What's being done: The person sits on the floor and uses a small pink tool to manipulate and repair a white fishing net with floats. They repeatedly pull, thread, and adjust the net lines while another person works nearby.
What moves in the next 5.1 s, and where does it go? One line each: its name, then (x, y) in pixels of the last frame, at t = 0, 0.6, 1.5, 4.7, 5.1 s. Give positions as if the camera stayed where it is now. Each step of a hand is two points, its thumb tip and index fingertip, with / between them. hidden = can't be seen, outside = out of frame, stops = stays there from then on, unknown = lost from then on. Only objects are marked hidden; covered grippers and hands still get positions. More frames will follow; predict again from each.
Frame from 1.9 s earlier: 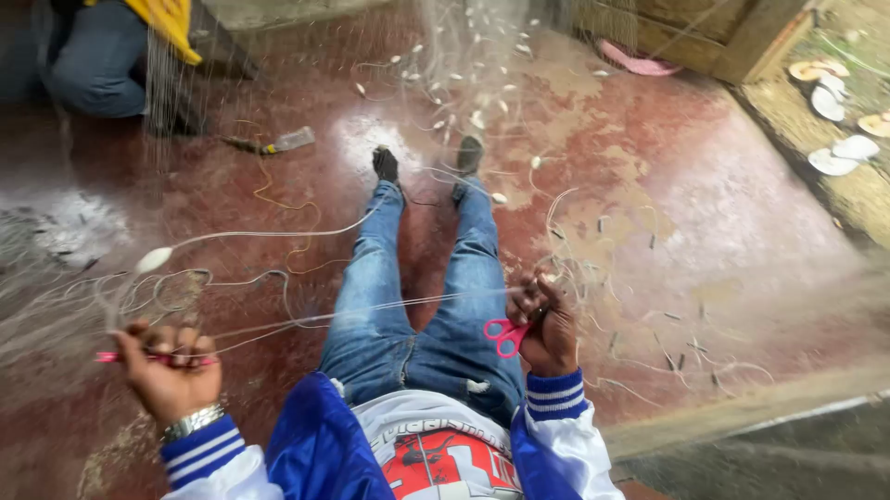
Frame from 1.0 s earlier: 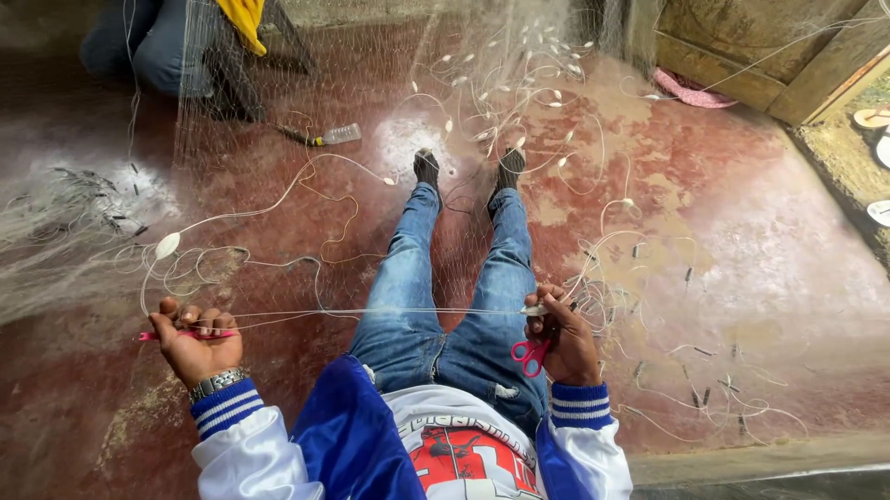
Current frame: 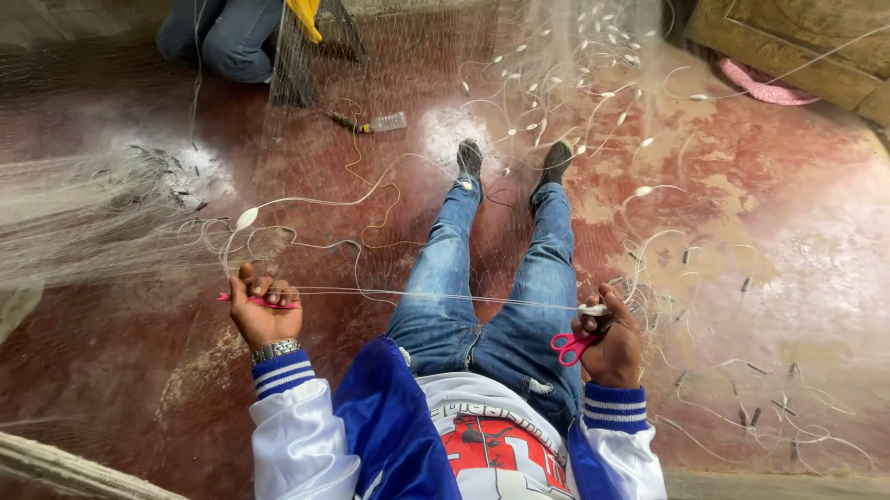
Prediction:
pink netting needle: (260, 301) (257, 304) (270, 271) (470, 77) (511, 70)
white fishing net with floats: (549, 108) (547, 102) (535, 26) outside outside
left hand: (231, 274)/(246, 266) (230, 278)/(244, 270) (250, 247)/(260, 241) (435, 69)/(458, 48) (487, 43)/(514, 44)
right hand: (610, 295)/(604, 286) (610, 294)/(604, 286) (634, 307)/(627, 305) unknown

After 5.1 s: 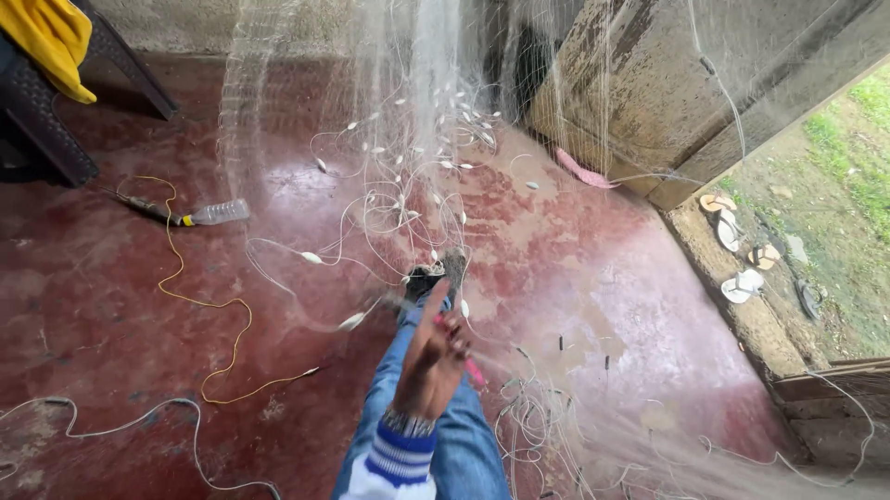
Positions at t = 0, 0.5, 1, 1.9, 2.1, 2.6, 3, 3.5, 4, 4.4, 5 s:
pink netting needle: (462, 354) (421, 309) (386, 386) (352, 412) (363, 427) (397, 452) (395, 460) (378, 453) (380, 461) (385, 459) (327, 455)
pink-handled scissors: hidden hidden hidden (492, 425) (476, 424) (478, 448) (449, 436) (460, 423) (439, 439) (461, 446) (461, 475)
white fishing net with floats: (410, 160) (413, 156) (393, 166) (385, 186) (388, 191) (420, 202) (418, 206) (411, 205) (412, 203) (412, 207) (421, 209)
left hand: (434, 342)/(445, 282) (379, 272)/(389, 269) (337, 327)/(368, 309) (294, 373)/(317, 393) (300, 383)/(328, 408) (336, 424)/(362, 445) (341, 429)/(369, 447) (329, 417)/(355, 437) (326, 422)/(354, 445) (346, 420)/(375, 440) (269, 428)/(300, 441)

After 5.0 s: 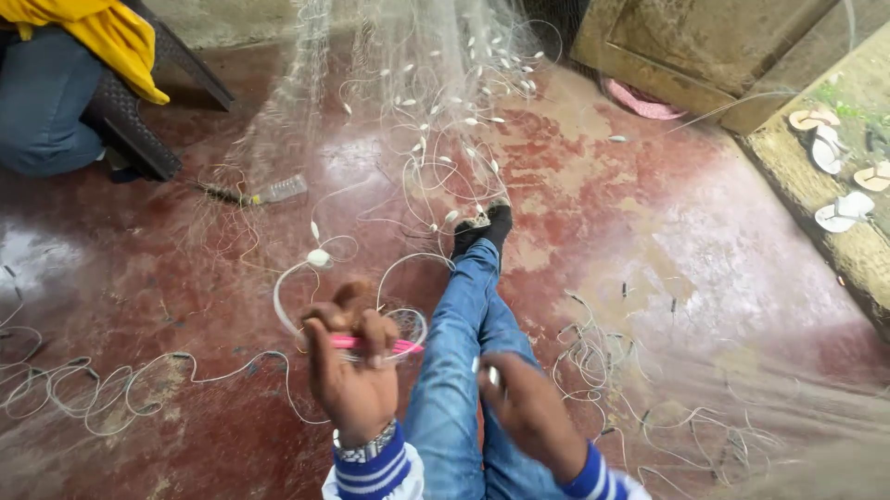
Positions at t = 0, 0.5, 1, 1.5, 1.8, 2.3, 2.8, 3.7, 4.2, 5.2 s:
pink netting needle: (364, 343) (359, 346) (421, 350) (470, 356) (532, 352) (513, 333) (523, 269) (675, 237) (708, 247) (507, 297)
pink-handled scissors: (492, 375) (501, 410) (518, 481) stops
white fishing net with floats: (424, 125) (434, 114) (443, 130) (448, 126) (434, 118) (448, 116) (429, 118) (440, 126) stops
left hand: (315, 321)/(341, 331) (307, 320)/(332, 331) (352, 314)/(373, 328) (336, 306)/(351, 317) (340, 313)/(366, 324) (363, 320)/(387, 323) (433, 323)/(416, 324) (447, 321)/(422, 319) (443, 319)/(416, 318) (423, 316)/(399, 321)
right hand: (479, 380)/(479, 365) (461, 452)/(467, 427) (473, 386)/(476, 373) (516, 376)/(508, 376) (593, 366)/(595, 352) (519, 303)/(501, 288) (541, 250)/(536, 245) (703, 230)/(711, 200) (740, 243)/(736, 213) (476, 305)/(467, 300)

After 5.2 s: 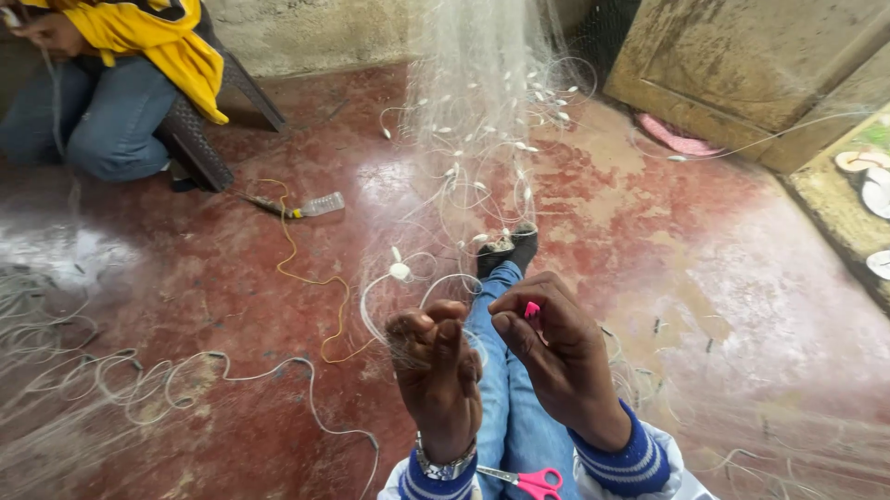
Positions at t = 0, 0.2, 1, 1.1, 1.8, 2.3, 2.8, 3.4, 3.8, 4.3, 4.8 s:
pink netting needle: (533, 312) (522, 317) (528, 319) (527, 320) (449, 321) (507, 351) (528, 338) (686, 474) (575, 472) (483, 471) (463, 321)
left hand: (450, 327)/(428, 330) (460, 329)/(436, 331) (456, 327)/(436, 331) (457, 325)/(434, 331) (469, 334)/(442, 319) (462, 318)/(435, 329) (466, 319)/(439, 332) (442, 307)/(420, 328) (453, 311)/(427, 328) (429, 320)/(442, 335) (425, 324)/(436, 344)
right hand: (503, 318)/(494, 313) (495, 323)/(486, 313) (495, 318)/(492, 307) (495, 318)/(491, 306) (470, 328)/(455, 300) (509, 356)/(493, 360) (531, 348)/(529, 304) (680, 479)/(652, 471) unknown

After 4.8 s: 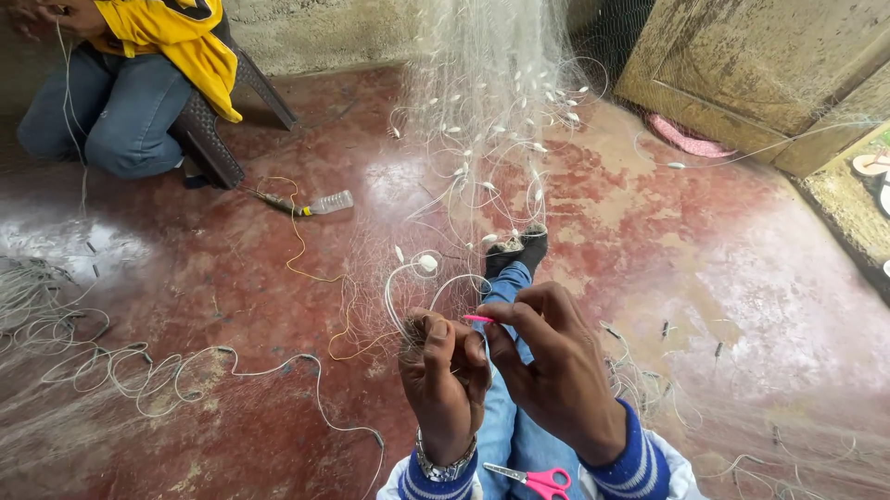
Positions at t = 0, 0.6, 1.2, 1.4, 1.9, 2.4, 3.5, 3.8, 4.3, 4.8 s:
pink netting needle: (478, 319) (548, 349) (524, 332) (541, 344) (537, 316) (498, 329) (511, 313) (491, 338) (512, 344) (554, 318)
left hand: (440, 322)/(450, 342) (484, 322)/(469, 329) (461, 324)/(452, 329) (460, 325)/(451, 328) (459, 328)/(450, 334) (435, 326)/(428, 330) (378, 318)/(373, 316) (376, 328)/(370, 325) (377, 323)/(372, 319) (404, 333)/(394, 327)
right hand: (492, 329)/(483, 308) (553, 364)/(527, 347) (519, 339)/(507, 325) (519, 350)/(508, 349) (510, 331)/(490, 316) (482, 339)/(479, 340) (488, 330)/(476, 299) (472, 348)/(454, 332) (482, 356)/(458, 349) (514, 329)/(489, 328)

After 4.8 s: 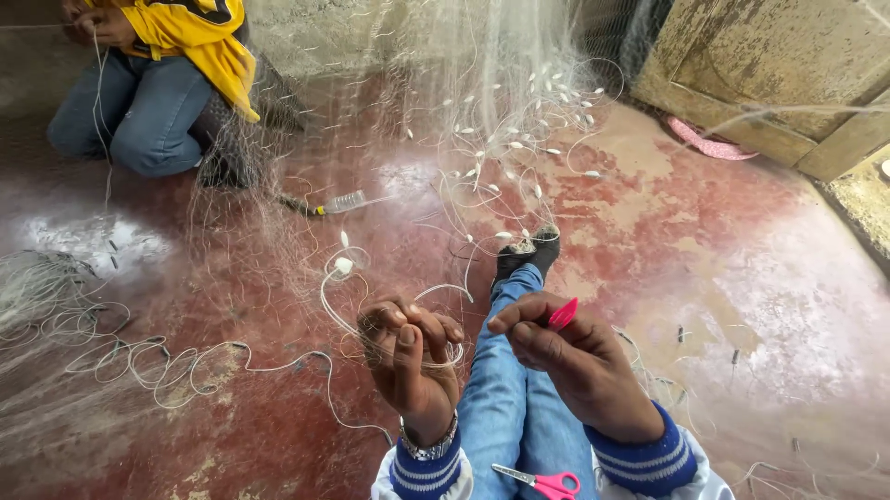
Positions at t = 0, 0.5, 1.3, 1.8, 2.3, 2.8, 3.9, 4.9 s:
pink netting needle: (560, 318) (476, 280) (553, 298) (543, 319) (501, 258) (464, 243) (421, 483) (574, 343)
white fishing net with floats: (480, 150) (491, 150) (485, 151) (497, 147) (502, 144) (499, 138) (504, 144) (505, 144)
left hand: (412, 330)/(402, 324) (415, 332)/(412, 324) (384, 311)/(372, 308) (411, 306)/(382, 302) (434, 317)/(401, 318) (446, 318)/(414, 311) (443, 311)/(418, 311) (449, 304)/(434, 322)
right hand: (521, 328)/(495, 327) (458, 281)/(428, 250) (533, 311)/(526, 319) (524, 325)/(521, 335) (521, 270)/(510, 261) (484, 240)/(471, 231) (445, 460)/(416, 451) (587, 365)/(558, 347)

